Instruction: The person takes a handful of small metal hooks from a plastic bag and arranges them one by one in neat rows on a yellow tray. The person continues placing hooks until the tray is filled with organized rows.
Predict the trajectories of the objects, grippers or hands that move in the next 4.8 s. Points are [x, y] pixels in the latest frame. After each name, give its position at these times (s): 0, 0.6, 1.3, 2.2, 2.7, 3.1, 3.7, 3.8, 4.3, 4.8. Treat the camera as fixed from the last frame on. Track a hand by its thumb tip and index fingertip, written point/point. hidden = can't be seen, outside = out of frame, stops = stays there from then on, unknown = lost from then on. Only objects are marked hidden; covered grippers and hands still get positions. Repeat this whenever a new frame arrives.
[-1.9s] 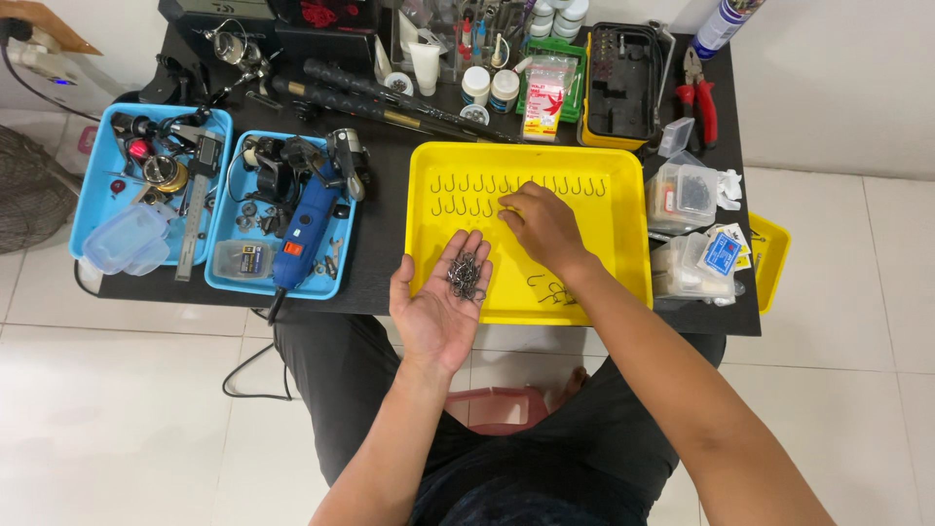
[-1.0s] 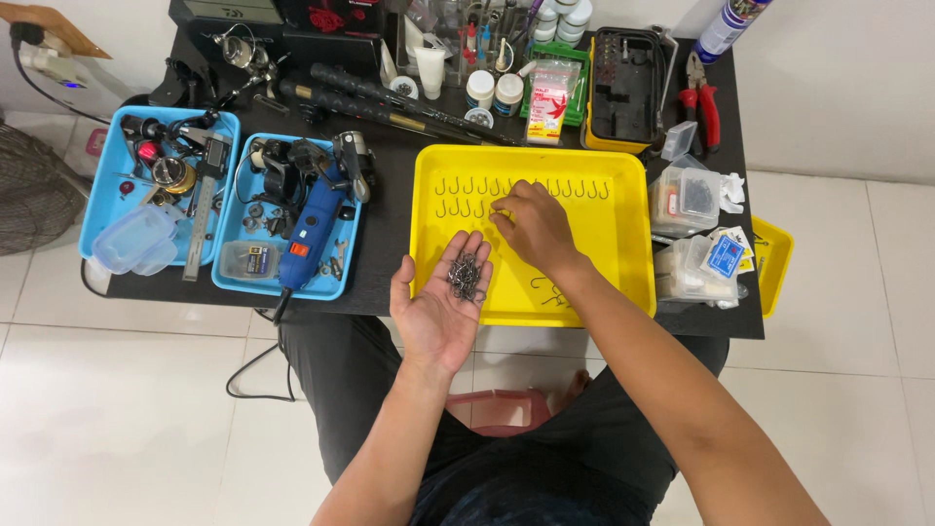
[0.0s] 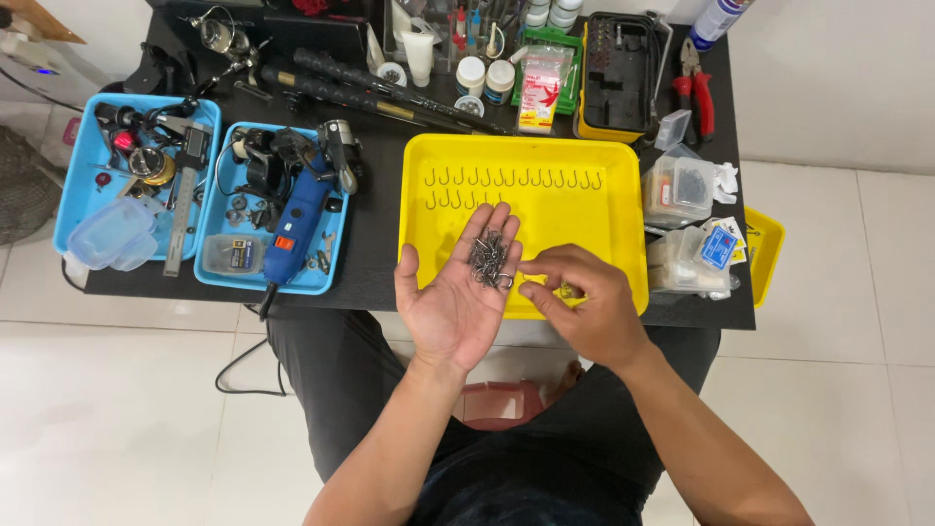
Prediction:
bunch of metal hooks: [489, 259] [493, 260] [469, 269] [466, 277] [469, 278] [472, 278] [485, 268] [491, 267] [502, 272] [503, 274]
single metal fishing hook: hidden [510, 278] [524, 202] [514, 199] stops
left hand: [405, 251]/[489, 209] [434, 247]/[492, 214] [460, 244]/[476, 225] [440, 248]/[472, 233] [444, 251]/[477, 235] [447, 250]/[480, 235] [424, 245]/[490, 221] [427, 247]/[497, 223] [438, 247]/[507, 228] [441, 246]/[510, 229]
right hand: [525, 285]/[523, 263] [519, 277]/[516, 270] [532, 204]/[528, 199] [530, 195]/[521, 187] [518, 201]/[511, 199] [513, 204]/[511, 201] [528, 228]/[525, 216] [532, 240]/[527, 225] [524, 251]/[510, 238] [524, 255]/[511, 253]

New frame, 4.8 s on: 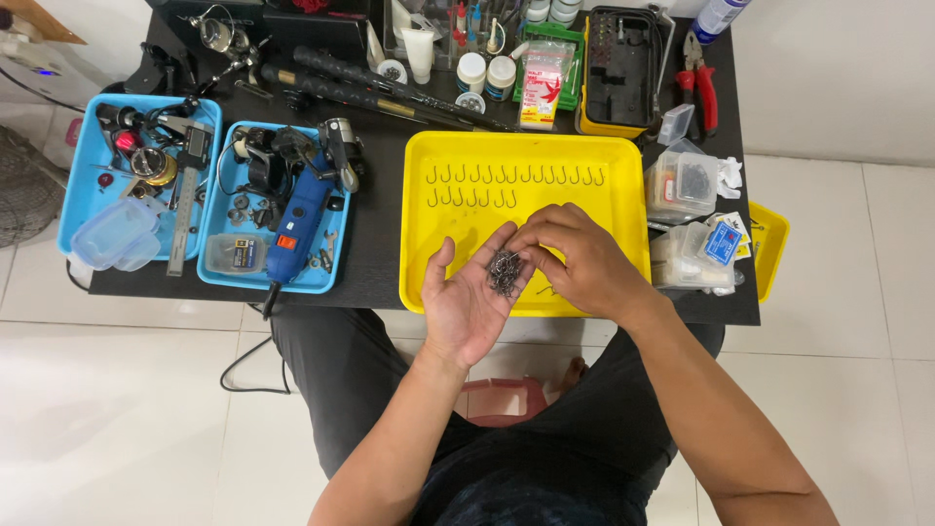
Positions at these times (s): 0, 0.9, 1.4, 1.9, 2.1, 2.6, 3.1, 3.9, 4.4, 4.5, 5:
bunch of metal hooks: [504, 270] [506, 264] [478, 269] stops
single metal fishing hook: [510, 251] [523, 246] [539, 208] [522, 195] stops
left hand: [441, 243]/[511, 226] [454, 244]/[512, 225] [422, 248]/[481, 225] [417, 251]/[477, 226] [419, 250]/[479, 227] stops
right hand: [525, 252]/[512, 250] [528, 236]/[523, 228] [547, 193]/[540, 196] [542, 180]/[530, 182] [537, 193]/[528, 188] [530, 197]/[526, 195] [537, 194]/[529, 186] [527, 219]/[514, 201] [525, 220]/[512, 204] [525, 219]/[512, 204] [546, 202]/[539, 195]

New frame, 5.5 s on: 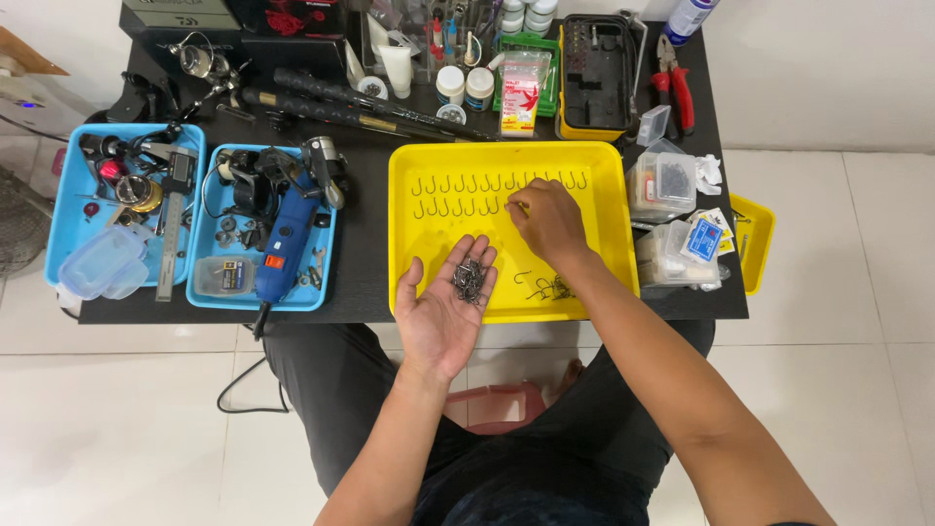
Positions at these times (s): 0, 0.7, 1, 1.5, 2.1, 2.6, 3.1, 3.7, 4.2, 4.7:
bunch of metal hooks: [469, 281] [467, 279] [467, 280] [482, 274] [502, 281] [495, 275] [493, 274] [472, 281] stops
single metal fishing hook: hidden hidden hidden hidden [519, 259] [523, 257] [521, 247] [528, 200] stops
left hand: [413, 262]/[471, 237] [409, 262]/[469, 236] [412, 262]/[470, 237] [406, 262]/[483, 228] [437, 257]/[510, 238] [430, 252]/[505, 231] [427, 249]/[504, 229] [405, 262]/[475, 235] stops
right hand: [512, 206]/[511, 202] [495, 209]/[492, 205] [498, 211]/[496, 205] [521, 249]/[515, 234] [528, 258]/[524, 248] [525, 254]/[515, 244] [527, 248]/[524, 239] [533, 199]/[525, 192] [534, 206]/[529, 186] [525, 205]/[521, 206]

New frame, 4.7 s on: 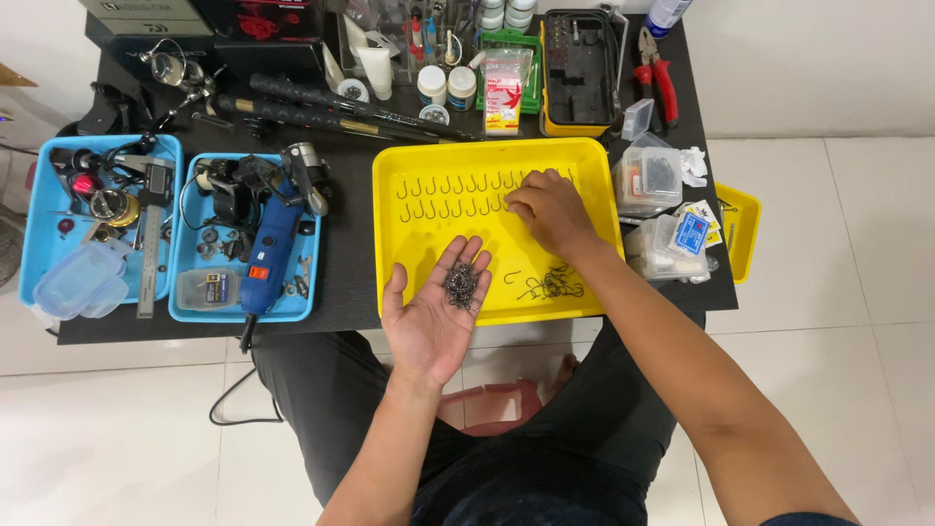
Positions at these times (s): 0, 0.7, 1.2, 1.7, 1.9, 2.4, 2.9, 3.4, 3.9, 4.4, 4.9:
bunch of metal hooks: [460, 285] [463, 283] [478, 275] [480, 277] stops
single metal fishing hook: hidden hidden hidden [494, 275] [498, 275] [501, 283] [522, 255] [520, 200] stops
left hand: [393, 270]/[462, 239] [396, 268]/[466, 239] [406, 258]/[479, 229] [411, 261]/[486, 230] [412, 258]/[485, 229] [423, 259]/[493, 233] [423, 258]/[492, 234] [408, 264]/[475, 239] [408, 264]/[474, 239] [410, 265]/[477, 240] [422, 260]/[482, 238]
right hand: [511, 204]/[506, 205] [516, 204]/[510, 201] [525, 211]/[521, 205] [505, 276]/[495, 267] [504, 275]/[499, 270] [503, 280]/[500, 276] [528, 254]/[528, 246] [526, 205]/[524, 206] [531, 209]/[530, 209] [526, 203]/[525, 196] [505, 241]/[495, 229]

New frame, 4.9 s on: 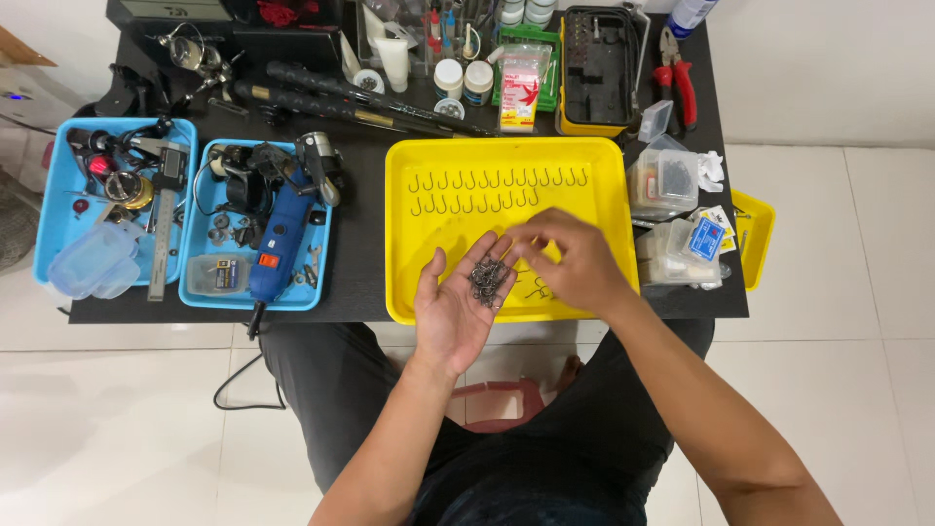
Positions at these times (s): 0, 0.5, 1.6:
single metal fishing hook: hidden [503, 263] [547, 199]
left hand: [432, 256]/[492, 236] [452, 252]/[501, 235] [432, 255]/[486, 237]
right hand: [516, 240]/[507, 227] [509, 263]/[505, 256] [557, 201]/[560, 207]

